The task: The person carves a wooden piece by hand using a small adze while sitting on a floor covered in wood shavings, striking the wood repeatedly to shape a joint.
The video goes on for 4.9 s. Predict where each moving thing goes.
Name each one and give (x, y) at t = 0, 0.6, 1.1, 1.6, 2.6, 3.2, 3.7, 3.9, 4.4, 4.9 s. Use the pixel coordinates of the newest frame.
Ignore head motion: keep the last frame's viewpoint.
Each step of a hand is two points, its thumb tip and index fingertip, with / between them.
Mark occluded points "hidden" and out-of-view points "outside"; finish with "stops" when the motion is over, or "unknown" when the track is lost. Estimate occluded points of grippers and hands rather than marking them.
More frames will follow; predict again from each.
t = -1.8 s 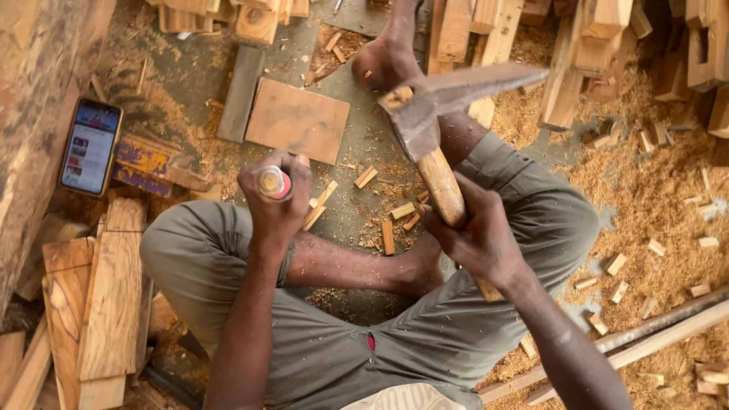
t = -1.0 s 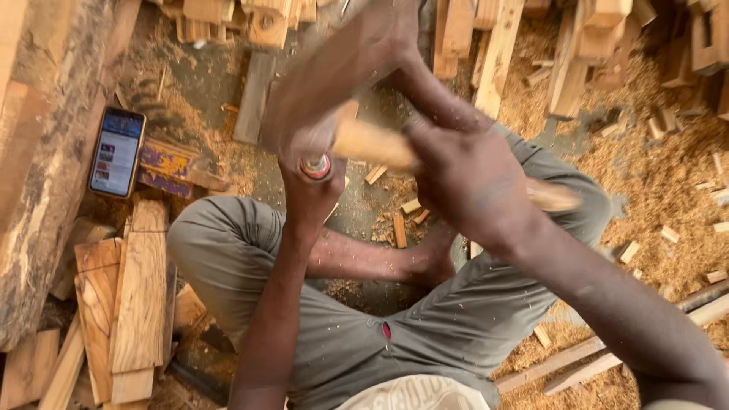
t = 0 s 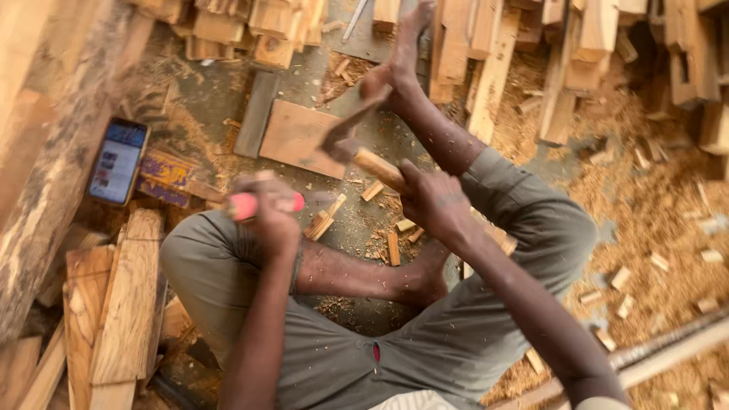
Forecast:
adze with wooden handle: (385, 171) (398, 174) (398, 174) (398, 174) (398, 174) (407, 197) (548, 101) (453, 138) (501, 160) (532, 135)
chisel with green and red handle: (279, 204) (403, 190) (456, 171) (440, 172) (359, 152) (366, 140) (396, 132) (386, 137) (260, 156) (322, 185)
wooden plank with tenon: (320, 224) (334, 215) (342, 209) (330, 223) (294, 211) stops
left hand: (267, 173)/(264, 186) (374, 202)/(354, 175) (340, 222)/(317, 188) (324, 240)/(311, 227) (359, 148)/(356, 126) (388, 142)/(380, 136) (405, 137)/(394, 112) (398, 145)/(392, 124) (303, 145)/(293, 159) (344, 185)/(339, 195)
right hand: (408, 199)/(406, 181) (397, 212)/(400, 212) (435, 181)/(437, 181) (419, 182)/(427, 184) (369, 189)/(376, 160) (395, 212)/(402, 207) (471, 129)/(481, 142) (467, 167)/(462, 127) (465, 184)/(472, 185) (444, 180)/(451, 183)

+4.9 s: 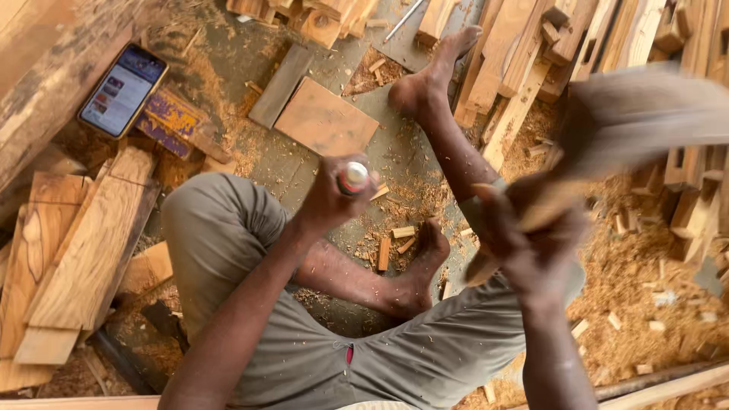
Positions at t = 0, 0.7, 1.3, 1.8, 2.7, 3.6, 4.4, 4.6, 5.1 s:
adze with wooden handle: (564, 188) (471, 220) (467, 221) (435, 179) (442, 169) (370, 221) (525, 210) (514, 198) (429, 204)
chisel with green and red handle: (353, 180) (322, 151) (337, 162) (351, 175) (353, 172) hidden (416, 156) (424, 156) (412, 153)
left hand: (375, 185)/(365, 194) (350, 149)/(337, 148) (363, 160)/(353, 158) (371, 182)/(366, 179) (371, 183)/(368, 180) (356, 194)/(341, 180) (432, 160)/(419, 165) (437, 160)/(424, 164) (423, 167)/(415, 170)
right hand: (486, 205)/(492, 209) (434, 242)/(447, 246) (424, 241)/(436, 242) (436, 204)/(440, 182) (460, 199)/(454, 188) (421, 238)/(418, 220) (521, 199)/(535, 195) (513, 188)/(528, 177) (444, 217)/(455, 205)

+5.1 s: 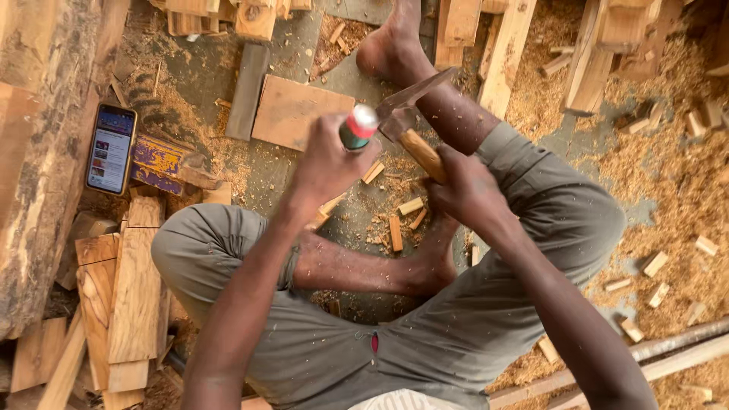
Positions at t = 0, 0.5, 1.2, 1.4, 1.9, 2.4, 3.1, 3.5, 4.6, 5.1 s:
adze with wooden handle: (426, 157) (391, 175) (386, 169) (386, 169) (386, 169) (386, 169) (386, 169) (377, 163) (423, 137) (557, 76)
chisel with green and red handle: (357, 131) (330, 196) (445, 157) (447, 159) (434, 158) (394, 166) (200, 179) (329, 219) (306, 171) (318, 171)
wooden plank with tenon: (319, 216) (302, 196) (275, 163) (277, 198) (331, 209) (303, 206) (277, 225) stops
left hand: (374, 143)/(367, 149) (333, 142)/(329, 142) (242, 169)/(238, 139) (273, 215)/(264, 191) (316, 240)/(310, 223) (271, 269)/(268, 257) (230, 162)/(235, 161) (339, 213)/(334, 203) (334, 179)/(327, 174) (340, 184)/(327, 186)
right hand: (426, 182)/(437, 164) (376, 195)/(371, 179) (427, 175)/(427, 174) (429, 175)/(428, 174) (418, 179)/(419, 180) (384, 189)/(384, 190) (362, 189)/(366, 171) (371, 203)/(378, 195) (415, 181)/(421, 167) (445, 165)/(424, 137)

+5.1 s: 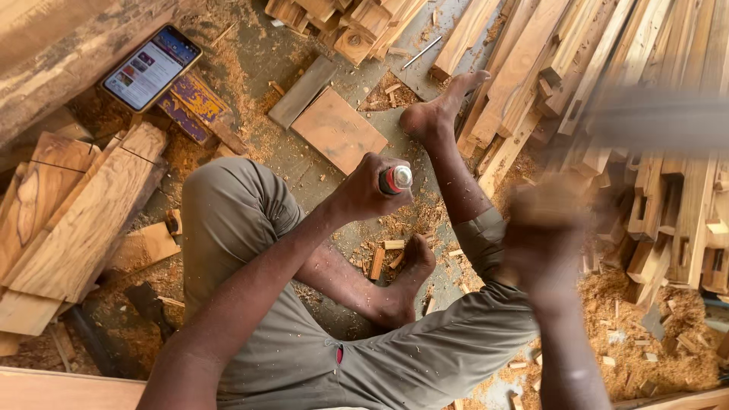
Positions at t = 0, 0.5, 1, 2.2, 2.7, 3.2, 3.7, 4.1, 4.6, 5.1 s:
adze with wooden handle: (558, 188) (609, 234) (467, 258) (427, 236) (432, 261) (431, 274) (436, 274) (503, 253) (395, 192) (495, 173)
chisel with green and red handle: (393, 180) (386, 190) (379, 156) (361, 111) (285, 197) (308, 197) (321, 202) (323, 202) (325, 186) (351, 189)
left hand: (407, 196)/(393, 194) (400, 198)/(388, 196) (398, 170)/(388, 177) (392, 120)/(390, 121) (310, 180)/(297, 192) (329, 200)/(319, 205) (344, 200)/(328, 205) (342, 194)/(331, 201) (355, 173)/(343, 169) (379, 185)/(365, 192)
right hand: (494, 208)/(493, 184) (558, 210)/(559, 222) (442, 273)/(449, 272) (424, 261)/(426, 239) (413, 282)/(424, 283) (417, 295)/(426, 296) (423, 289)/(434, 291) (482, 261)/(488, 268) (466, 189)/(463, 184) (477, 212)/(501, 173)

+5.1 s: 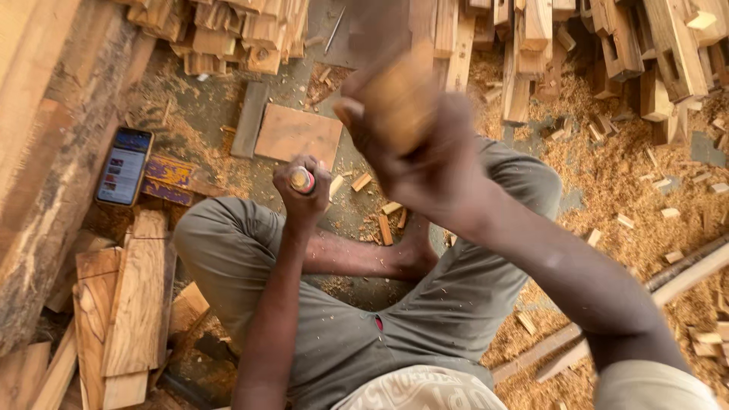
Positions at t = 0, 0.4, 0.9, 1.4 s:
adze with wooden handle: (399, 102) (381, 151) (397, 208) (433, 207)
chisel with green and red handle: (303, 182) (302, 188) (283, 199) (284, 186)
left hand: (323, 167)/(317, 178) (321, 179)/(307, 180) (301, 179)/(293, 186) (300, 171)/(293, 188)
right hand: (371, 149)/(361, 108) (389, 172)/(388, 157) (412, 231)/(407, 205) (415, 229)/(424, 221)

